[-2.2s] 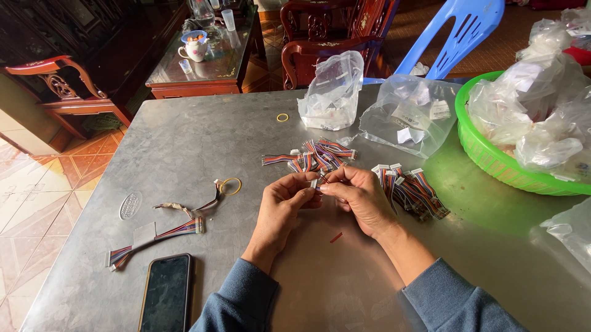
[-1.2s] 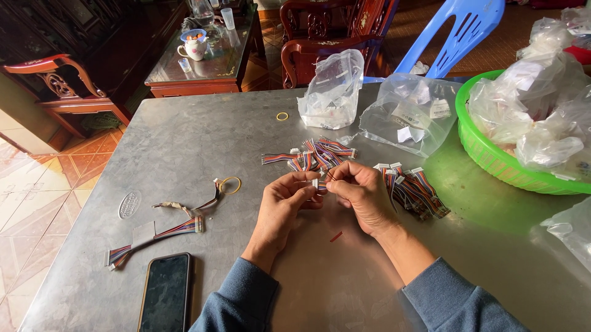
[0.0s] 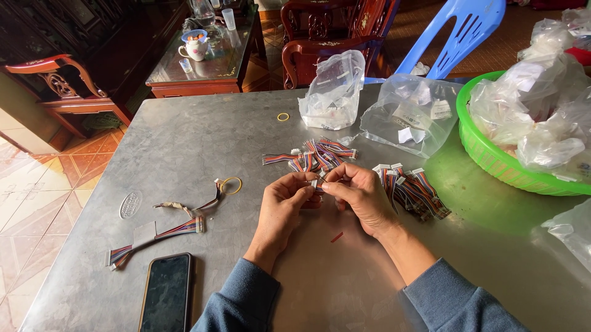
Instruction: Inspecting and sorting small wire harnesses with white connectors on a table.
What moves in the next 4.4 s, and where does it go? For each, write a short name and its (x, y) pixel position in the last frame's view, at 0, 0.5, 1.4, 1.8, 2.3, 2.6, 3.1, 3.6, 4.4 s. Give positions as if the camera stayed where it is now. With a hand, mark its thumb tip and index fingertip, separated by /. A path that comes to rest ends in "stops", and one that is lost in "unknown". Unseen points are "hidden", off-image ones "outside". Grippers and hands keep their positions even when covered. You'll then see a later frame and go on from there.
multicolored wire harness: (322, 180) (322, 180) (323, 181) (322, 180) (322, 183) (321, 183) (323, 185) (321, 187) (363, 179)
small white connector: (314, 184) (314, 183) (315, 183) (315, 183) (314, 184) (315, 184) (316, 184) (316, 184) (346, 171)
right hand: (324, 187)/(326, 185) (322, 189)/(326, 188) (327, 187)/(332, 188) (326, 186)/(329, 187) (326, 184)/(329, 184) (322, 186)/(326, 186) (329, 187)/(333, 189) (326, 191)/(331, 192) (351, 174)/(358, 182)

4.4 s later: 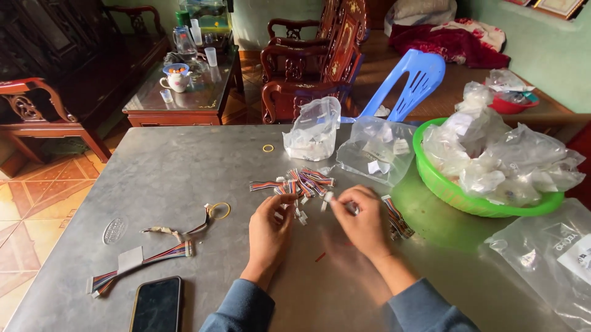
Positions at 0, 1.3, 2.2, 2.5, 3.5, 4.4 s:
multicolored wire harness: hidden (311, 197) (321, 200) (326, 190) (331, 184) (326, 197)
left hand: (293, 209)/(297, 198) (296, 217)/(295, 207) (315, 223)/(316, 212) (314, 222)/(311, 215) (307, 209)/(307, 206) (312, 222)/(314, 221)
right hand: (333, 199)/(339, 206) (323, 204)/(321, 196) (328, 198)/(325, 194) (335, 195)/(330, 189) (325, 198)/(328, 193) (313, 205)/(318, 207)

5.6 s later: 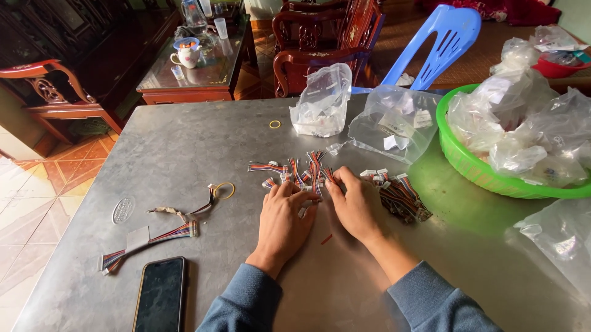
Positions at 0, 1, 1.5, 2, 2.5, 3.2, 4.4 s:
multicolored wire harness: (329, 178) (328, 174) (326, 175) (323, 179) (322, 179) (318, 183) (319, 185)
left hand: (313, 208)/(316, 201) (324, 211)/(323, 208) (307, 189)/(305, 180) (309, 184)/(311, 182) (306, 182)/(306, 178) (305, 189)/(309, 173) (306, 190)/(310, 178)
right hand: (328, 184)/(332, 185) (327, 181)/(330, 180) (321, 185)/(326, 182) (315, 191)/(322, 188) (317, 187)/(322, 184) (316, 193)/(321, 192) (315, 191)/(317, 191)

